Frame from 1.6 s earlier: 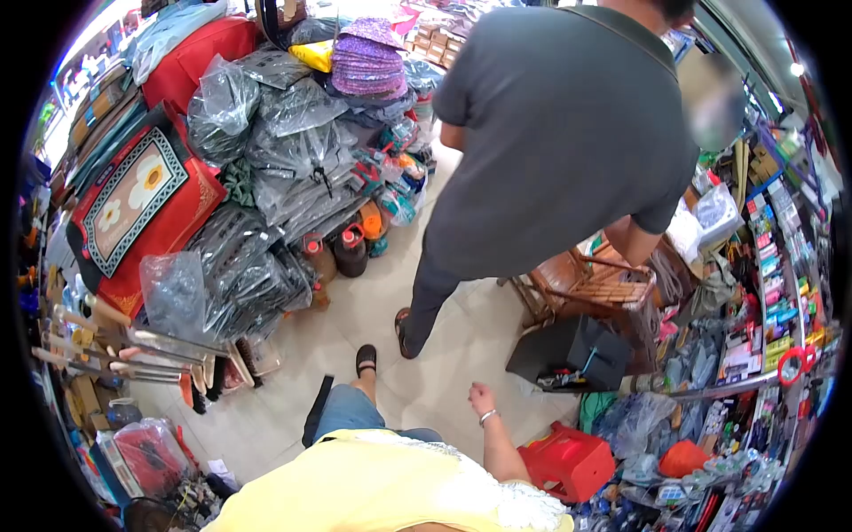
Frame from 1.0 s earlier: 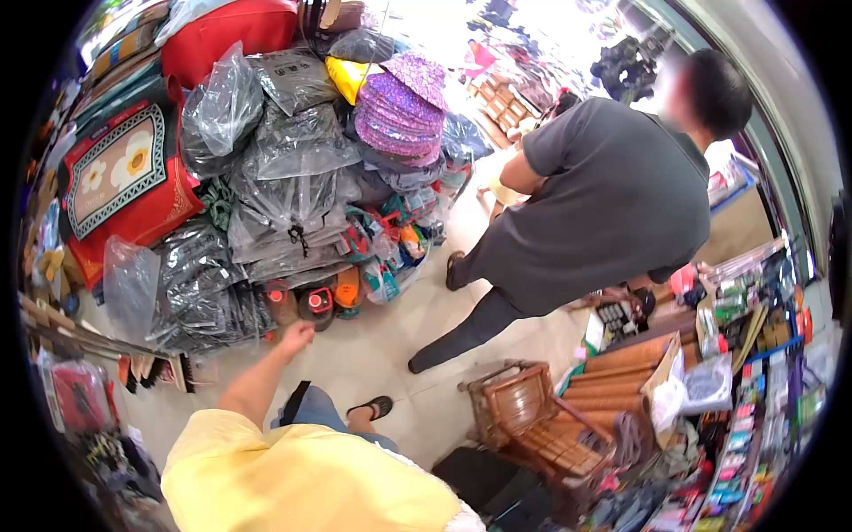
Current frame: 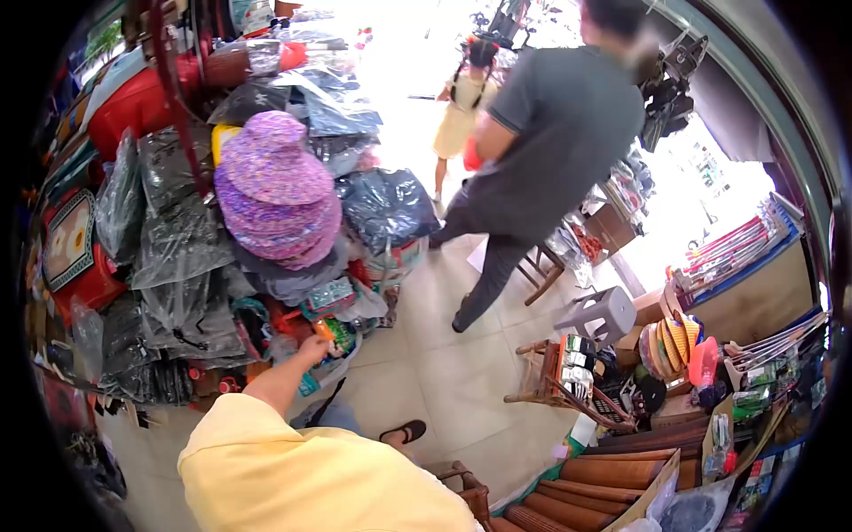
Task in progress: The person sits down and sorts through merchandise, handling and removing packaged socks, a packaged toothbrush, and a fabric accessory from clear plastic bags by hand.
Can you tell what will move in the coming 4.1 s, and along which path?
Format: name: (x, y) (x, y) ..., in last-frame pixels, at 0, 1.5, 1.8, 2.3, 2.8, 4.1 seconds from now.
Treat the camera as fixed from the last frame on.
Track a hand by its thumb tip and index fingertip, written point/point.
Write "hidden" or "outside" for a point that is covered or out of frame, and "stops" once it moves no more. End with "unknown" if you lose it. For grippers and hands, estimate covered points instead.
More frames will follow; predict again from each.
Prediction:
left hand: (328, 346)/(330, 347) (521, 306)/(516, 312) (539, 259)/(534, 262) (578, 273)/(571, 276) (602, 284)/(595, 288) (587, 288)/(580, 288)
right hand: (459, 459)/(458, 459) (619, 309)/(617, 310) (602, 288)/(599, 289) (611, 259)/(608, 260) (605, 265)/(601, 266) (605, 252)/(600, 248)

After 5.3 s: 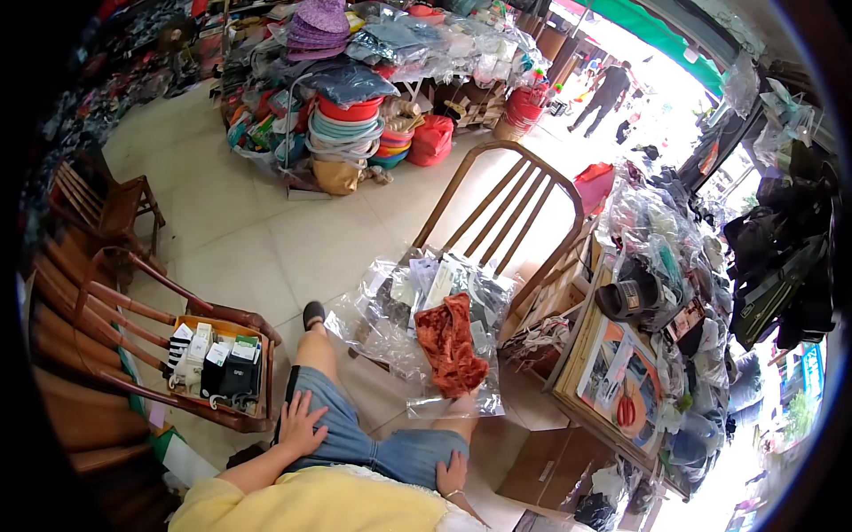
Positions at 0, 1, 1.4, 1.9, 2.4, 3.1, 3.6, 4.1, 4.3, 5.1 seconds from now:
rust-red velvety cloth: (450, 344) (450, 344) (450, 344) (450, 344) (450, 344) (450, 344) (450, 344) (450, 344) (450, 344) (429, 368)
wooden chair with arched slatted back: (473, 253) (473, 253) (473, 253) (473, 253) (473, 253) (473, 253) (473, 253) (470, 256) (470, 254) (450, 276)
right hand: (439, 461)/(459, 449) (450, 443)/(454, 445) (452, 444)/(455, 446) (451, 445)/(453, 447) (634, 411)/(630, 412) (680, 334)/(685, 326) (667, 334)/(673, 326) (485, 376)/(495, 362) (473, 357)/(492, 342) (420, 381)/(440, 351)

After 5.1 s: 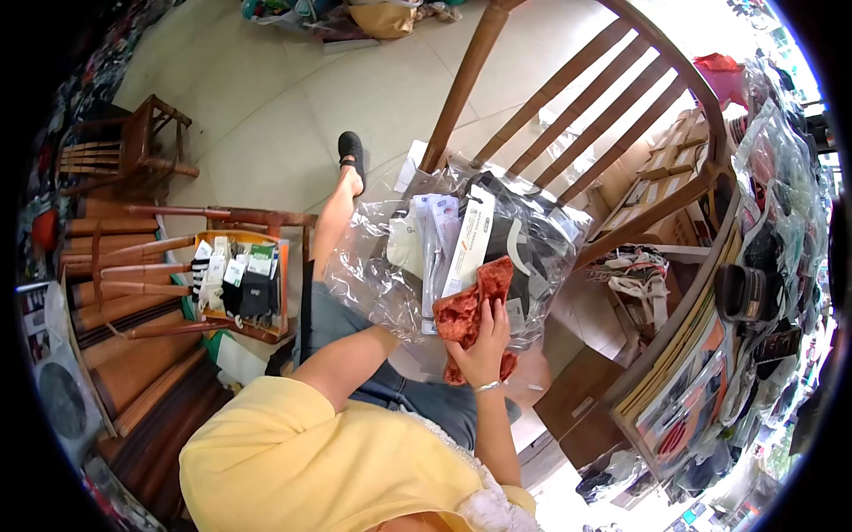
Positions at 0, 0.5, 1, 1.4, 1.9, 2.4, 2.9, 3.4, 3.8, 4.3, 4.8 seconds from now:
rust-red velvety cloth: (473, 313) (494, 354) (555, 380) (564, 417) (551, 425) (521, 404) (576, 362) (499, 336) (460, 335) (474, 302) (496, 287)
packaged yellow-green toothbrush: (470, 239) (470, 239) (470, 239) (470, 239) (470, 239) (470, 239) (449, 263) (471, 268) (451, 293) (456, 313) (448, 309)
wooden chair with arched slatted back: (526, 173) (504, 190) stops
left hand: (422, 301)/(430, 305) (375, 327)/(389, 331) (319, 344)/(320, 328) (491, 477)/(525, 430) (476, 477)/(503, 446) (469, 472)/(497, 431) (420, 361)/(412, 330) (417, 342)/(412, 320) (422, 334)/(414, 325) (410, 385)/(419, 360) (388, 395)/(394, 380)
right hand: (452, 340)/(488, 303) (498, 367)/(507, 360) (582, 406)/(600, 384) (581, 458)/(596, 419) (582, 465)/(592, 427) (535, 447)/(558, 408) (570, 390)/(601, 367) (476, 365)/(504, 346) (451, 366)/(472, 348) (463, 345)/(472, 322) (488, 320)/(489, 305)

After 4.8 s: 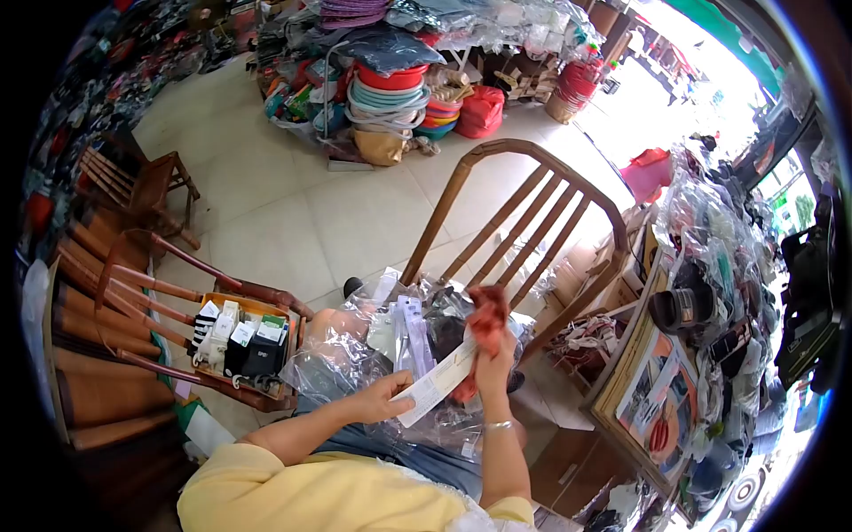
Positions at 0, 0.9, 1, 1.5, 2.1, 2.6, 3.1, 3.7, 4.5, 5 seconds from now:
rust-red velvety cloth: (485, 326) (443, 372) (446, 369) (414, 369) (390, 374) (436, 341) (432, 346) (406, 387) (457, 298) (438, 314)
packaged yellow-green toothbrush: (437, 382) (427, 352) (426, 351) (397, 310) (396, 321) (405, 331) (410, 322) (382, 307) (395, 383) (405, 372)
left hand: (411, 405)/(415, 394) (408, 394)/(417, 386) (410, 394)/(413, 373) (398, 324)/(431, 329) (377, 326)/(416, 341) (405, 337)/(417, 339) (400, 329)/(414, 335) (378, 306)/(396, 307) (393, 363)/(402, 367) (390, 378)/(398, 384)
right hand: (484, 339)/(483, 331) (419, 378)/(426, 359) (424, 383)/(433, 364) (394, 403)/(411, 377) (392, 403)/(395, 383) (423, 367)/(438, 346) (426, 373)/(432, 357) (408, 405)/(405, 386) (449, 335)/(465, 320) (475, 309)/(466, 297)

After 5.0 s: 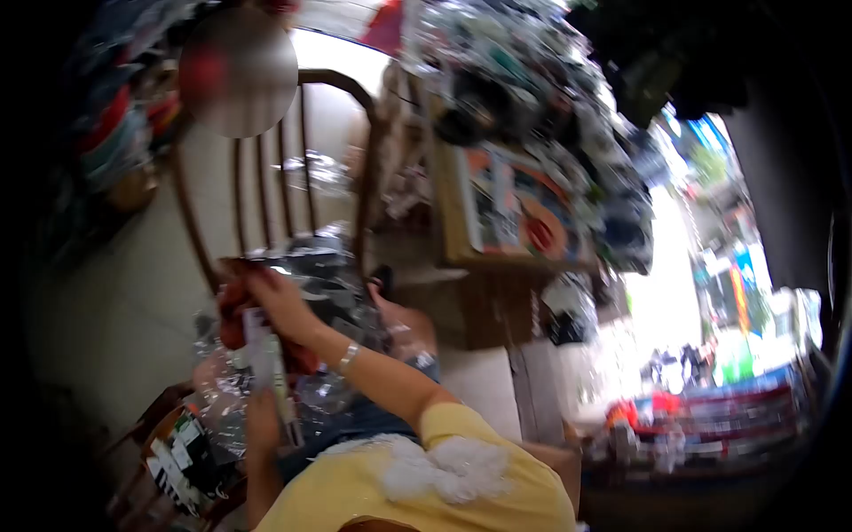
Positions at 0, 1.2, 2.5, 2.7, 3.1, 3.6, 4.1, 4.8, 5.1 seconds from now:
rust-red velvety cloth: (240, 303) (271, 348) (307, 310) (307, 310) (307, 310) (297, 307) (299, 307) (289, 348) (251, 289)
packaged yellow-green toothbrush: (270, 370) (205, 344) (288, 296) (462, 203) (492, 205) stops
packaged pink toothbrush: (253, 330) (253, 330) (253, 330) (253, 330) (253, 330) (257, 328) (247, 323) (271, 336) (289, 383)
left hand: (264, 388)/(276, 384) (196, 340)/(212, 318) (254, 331)/(259, 309) (253, 346)/(251, 328) (254, 352)/(243, 335) (261, 327)/(231, 318) (248, 326)/(238, 319) (267, 341)/(280, 319) (239, 335)/(264, 323)
right hand: (250, 277)/(237, 273) (279, 376)/(264, 358) (348, 347)/(345, 307) (478, 256)/(494, 226) (496, 235)/(505, 214) (307, 346)/(303, 312) (312, 323)/(311, 303) (260, 289)/(254, 274) (255, 337)/(244, 310)

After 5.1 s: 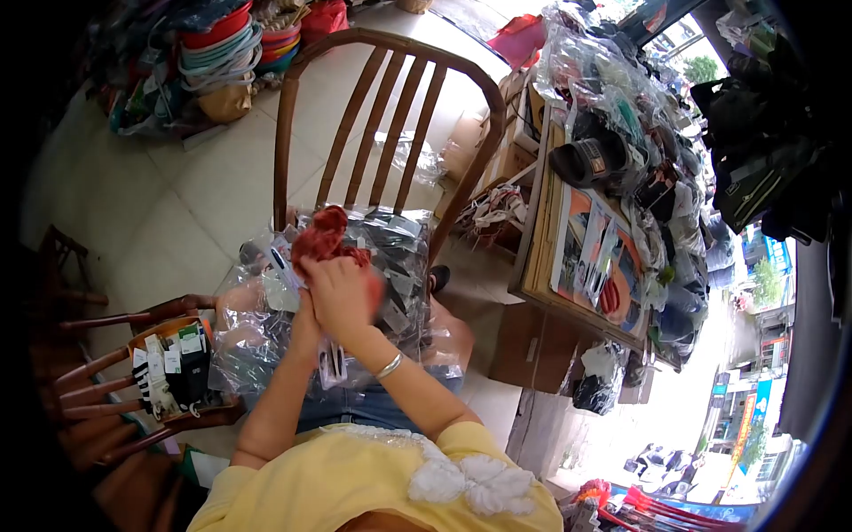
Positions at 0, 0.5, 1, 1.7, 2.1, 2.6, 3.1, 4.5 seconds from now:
rust-red velvety cloth: (328, 242) (328, 252) (332, 257) (354, 298) (353, 310) (352, 306) (352, 306) (313, 295)
packaged pink toothbrush: (329, 348) (350, 341) (360, 343) (373, 334) (327, 340) (262, 302) (253, 318) (335, 267)
left hand: (292, 280)/(321, 279) (288, 275)/(314, 270) (322, 299)/(335, 284) (328, 324)/(340, 321) (324, 332)/(336, 327) (297, 316)/(312, 305) (298, 318)/(311, 307) (270, 267)/(289, 260)
right hand: (310, 289)/(311, 259) (315, 290)/(316, 272) (334, 283)/(334, 265) (343, 282)/(346, 270) (341, 288)/(344, 273) (439, 308)/(421, 291) (535, 527)/outside (316, 325)/(317, 293)

